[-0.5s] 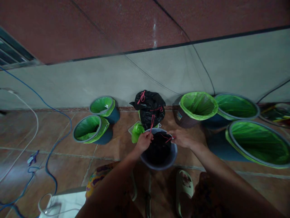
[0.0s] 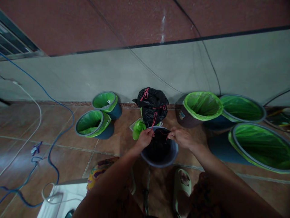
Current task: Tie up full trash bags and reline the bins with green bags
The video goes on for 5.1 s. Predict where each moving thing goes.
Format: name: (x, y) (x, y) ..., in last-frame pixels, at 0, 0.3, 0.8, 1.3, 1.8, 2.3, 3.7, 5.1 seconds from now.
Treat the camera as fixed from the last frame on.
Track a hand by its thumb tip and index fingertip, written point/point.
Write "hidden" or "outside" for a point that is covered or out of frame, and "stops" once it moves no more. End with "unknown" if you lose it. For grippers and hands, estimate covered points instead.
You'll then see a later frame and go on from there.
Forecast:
small black trash bag with red drawstring: (159, 145) (158, 145) (157, 149) (159, 152) (158, 149) stops
left hand: (152, 131)/(154, 136) (153, 132)/(156, 136) (158, 135)/(161, 136) (164, 145)/(168, 146) (158, 134)/(160, 138) (158, 139)/(162, 140) (155, 140)/(156, 141) (160, 138)/(160, 137)
right hand: (169, 137)/(168, 140) (164, 133)/(164, 138) (158, 138)/(156, 143) (162, 130)/(160, 133) (162, 137)/(163, 143) (167, 137)/(161, 137) (168, 132)/(167, 134) (159, 133)/(158, 136)

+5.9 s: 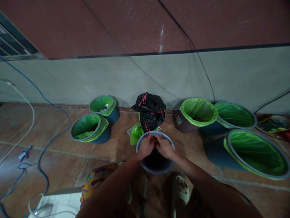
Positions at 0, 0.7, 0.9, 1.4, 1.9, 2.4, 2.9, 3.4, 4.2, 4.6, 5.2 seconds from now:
small black trash bag with red drawstring: (156, 157) (156, 156) (157, 157) (156, 158) (155, 157) (156, 158) (156, 157) (157, 155) (156, 157) (157, 157) (159, 151)
left hand: (153, 141)/(156, 141) (156, 144)/(156, 139) (154, 143)/(156, 138) (154, 143)/(157, 144) (155, 147)/(157, 147) (155, 146)/(155, 147) (150, 145)/(151, 143) (148, 148)/(150, 146) (153, 149)/(153, 150) (156, 143)/(157, 146) (162, 140)/(155, 128)
right hand: (157, 144)/(153, 137) (159, 142)/(154, 143) (159, 142)/(155, 143) (161, 144)/(156, 144) (159, 143)/(156, 145) (159, 145)/(157, 146) (160, 145)/(156, 147) (164, 143)/(161, 145) (159, 158)/(155, 142) (160, 144)/(157, 144) (163, 134)/(158, 129)

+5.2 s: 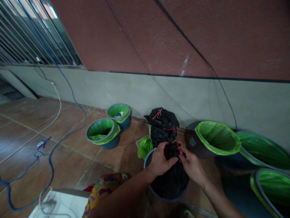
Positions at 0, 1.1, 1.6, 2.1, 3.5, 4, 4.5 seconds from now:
small black trash bag with red drawstring: (171, 171) (135, 124) (141, 124) stops
green bin liner: (145, 147) (145, 147) (145, 147) (143, 147) (139, 144) (122, 137) (121, 130)
left hand: (177, 160)/(170, 145) (134, 119)/(135, 118) (144, 127)/(145, 123) (142, 147)/(141, 140) unknown
right hand: (178, 154)/(172, 147) (140, 118)/(138, 117) (144, 130)/(143, 128) unknown

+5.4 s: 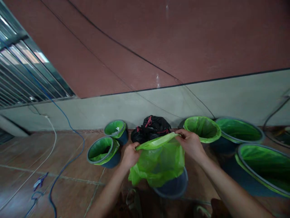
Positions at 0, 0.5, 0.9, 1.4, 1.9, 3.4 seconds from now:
green bin liner: (158, 160) (171, 162) (172, 172) (170, 181) (172, 175) (172, 170)
left hand: (140, 150)/(142, 151) (133, 155)/(135, 149) (142, 155)/(146, 150) (150, 159)/(155, 153) (160, 164)/(160, 155) (141, 144)/(144, 143)
right hand: (177, 135)/(174, 134) (207, 145)/(202, 142) unknown

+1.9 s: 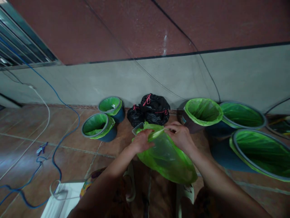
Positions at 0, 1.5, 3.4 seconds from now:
green bin liner: (165, 154) (168, 150) (164, 131)
left hand: (154, 143)/(155, 134) (136, 122)/(139, 121) (121, 121)/(124, 115)
right hand: (165, 130)/(163, 130) (182, 134)/(180, 131) unknown

